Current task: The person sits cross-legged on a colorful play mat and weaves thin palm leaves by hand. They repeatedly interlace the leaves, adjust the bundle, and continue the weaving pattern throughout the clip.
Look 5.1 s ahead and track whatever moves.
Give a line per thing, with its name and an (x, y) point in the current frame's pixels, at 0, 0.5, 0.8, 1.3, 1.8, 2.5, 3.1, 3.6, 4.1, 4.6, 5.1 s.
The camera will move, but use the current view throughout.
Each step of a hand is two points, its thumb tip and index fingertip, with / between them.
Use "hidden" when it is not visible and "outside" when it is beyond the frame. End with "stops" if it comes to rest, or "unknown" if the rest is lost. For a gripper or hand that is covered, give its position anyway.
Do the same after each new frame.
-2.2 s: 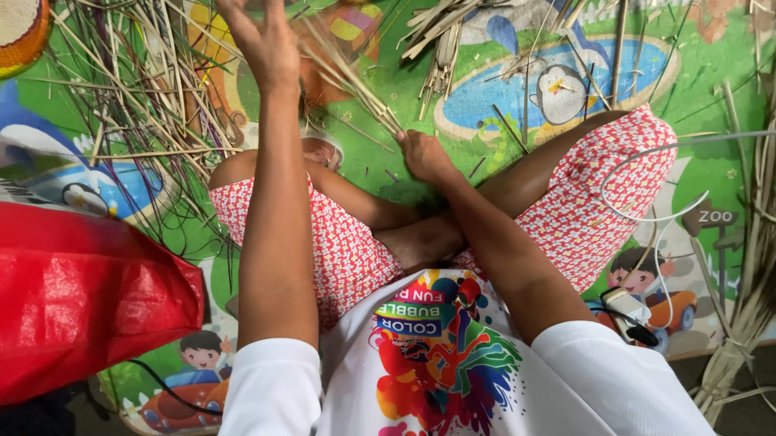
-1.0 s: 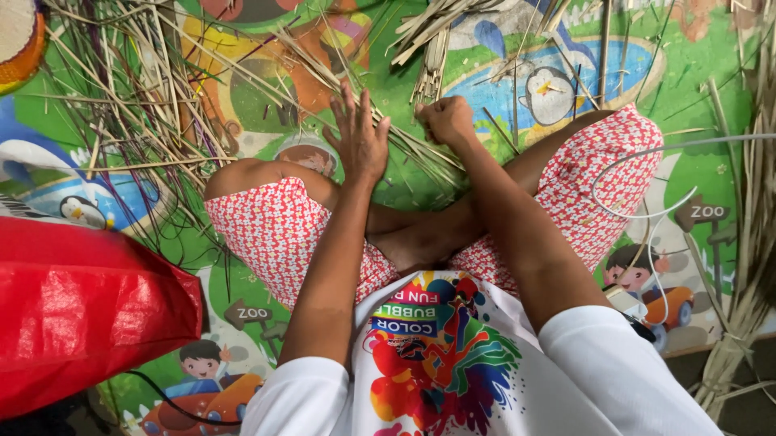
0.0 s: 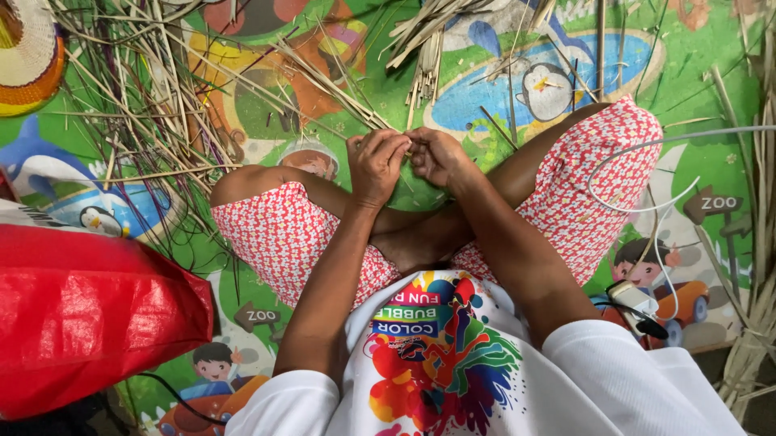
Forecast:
single palm leaf strip: (412, 109) (403, 111) (393, 141) (396, 172) (362, 144) (345, 144) (345, 146) (320, 150) (312, 128) (304, 115) (364, 121)
left hand: (410, 142)/(408, 138) (397, 140)/(387, 141) (386, 179)/(384, 182) (289, 303)/(287, 302) (345, 129)/(345, 117) (322, 115)/(335, 113) (321, 115)/(335, 114) (233, 96)/(236, 100) (228, 70)/(232, 70) (203, 42)/(210, 39) (341, 115)/(341, 105)
right hand: (408, 132)/(409, 140) (390, 129)/(392, 135) (398, 122)/(395, 123) (431, 97)/(426, 95) (364, 151)/(366, 153) (359, 163)/(358, 165) (359, 163)/(358, 166) (398, 191)/(405, 200) (395, 190)/(404, 196) (386, 181)/(383, 166) (402, 149)/(416, 148)

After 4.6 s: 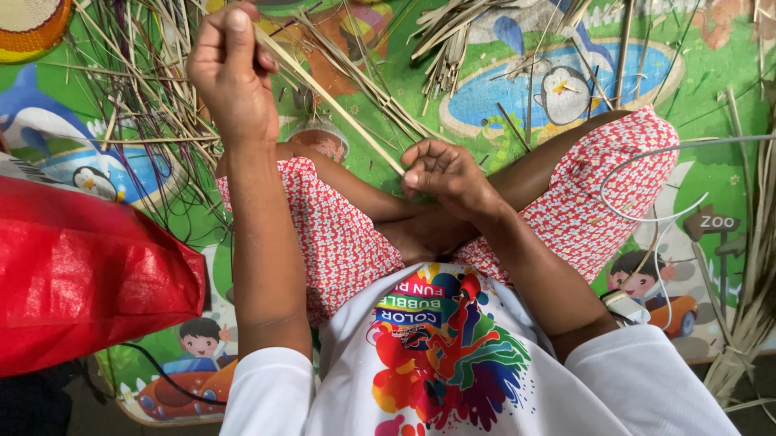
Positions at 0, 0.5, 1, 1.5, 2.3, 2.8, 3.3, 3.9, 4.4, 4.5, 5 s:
bundle of dried palm leaf strips: (386, 104) (386, 104) (386, 104) (386, 104) (386, 104) (393, 106) (398, 116) stops
single palm leaf strip: (333, 104) (387, 115) (398, 69) (423, 127) (423, 124) hidden hidden hidden hidden hidden hidden
left hand: (241, 18)/(248, 15) (365, 108)/(367, 98) (403, 146)/(407, 148) (415, 142)/(417, 132) (410, 111)/(411, 115) (382, 111)/(381, 109) (392, 123)/(387, 122) stops
right hand: (407, 179)/(404, 163) (422, 148)/(436, 148) (437, 132)/(418, 133) (439, 114)/(440, 127) (443, 93)/(439, 108) (423, 119)/(429, 110) (403, 135)/(410, 134) (395, 129)/(398, 138) (395, 99)/(382, 108) (392, 104)/(382, 114) (391, 113)/(391, 113)

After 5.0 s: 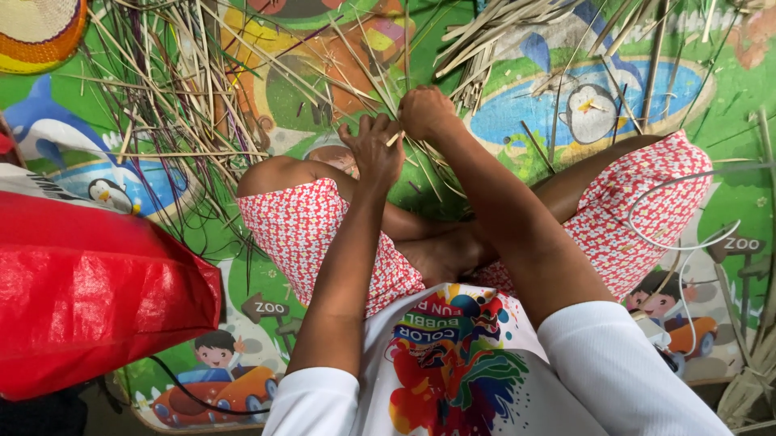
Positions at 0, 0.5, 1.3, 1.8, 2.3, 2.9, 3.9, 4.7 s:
right hand: (399, 120)/(399, 120) (396, 120)/(396, 115) (412, 157)/(414, 156) (411, 153)/(414, 155) (419, 137)/(414, 135) (413, 122)/(411, 134) (410, 85)/(403, 96) (411, 131)/(416, 128)

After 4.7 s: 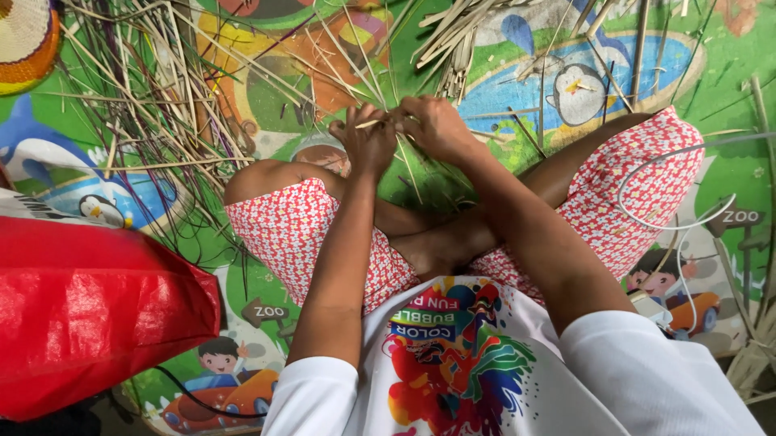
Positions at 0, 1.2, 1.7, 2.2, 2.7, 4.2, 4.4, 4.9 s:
bundle of dried palm leaf strips: (394, 120) (398, 120) (398, 120) (396, 121) (396, 122) (390, 128) (393, 122) (382, 132)
left hand: (389, 123)/(386, 128) (392, 120)/(387, 118) (395, 115)/(398, 109) (395, 117)/(391, 122) (401, 121)/(390, 127) (396, 129)/(376, 103) (371, 140)/(363, 143) (374, 141)/(358, 130)
right hand: (394, 124)/(400, 121) (405, 130)/(410, 130) (393, 96)/(396, 116) (410, 134)/(405, 133) (389, 160)/(407, 116) (383, 138)/(388, 147) (386, 130)/(391, 141) (375, 140)/(377, 146)

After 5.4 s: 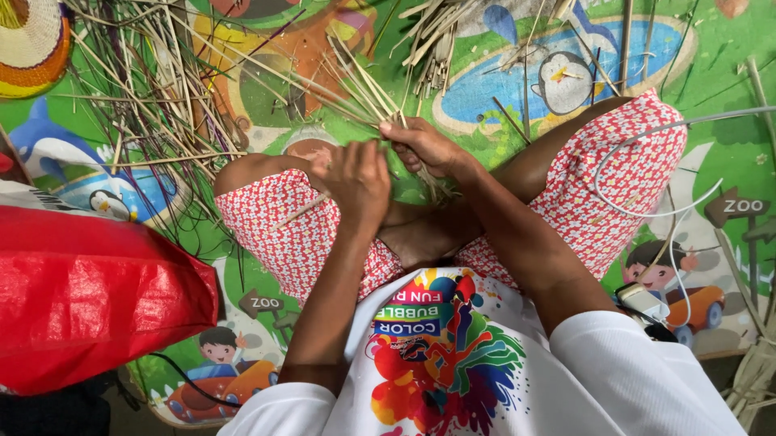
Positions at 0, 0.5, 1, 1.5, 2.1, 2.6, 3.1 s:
bundle of dried palm leaf strips: (393, 124) (387, 124) (382, 128) (384, 128) (387, 123) (346, 117) (300, 86)
left hand: (382, 151)/(379, 149) (378, 129)/(375, 126) (386, 134)/(374, 110) (383, 143)/(380, 120) (352, 134)/(315, 121) (286, 71)/(310, 83) (311, 76)/(333, 101)
right hand: (381, 129)/(392, 141) (377, 139)/(394, 151) (380, 144)/(386, 146) (389, 141)/(391, 130) (395, 126)/(395, 116) (401, 130)/(402, 127) (358, 182)/(358, 70)

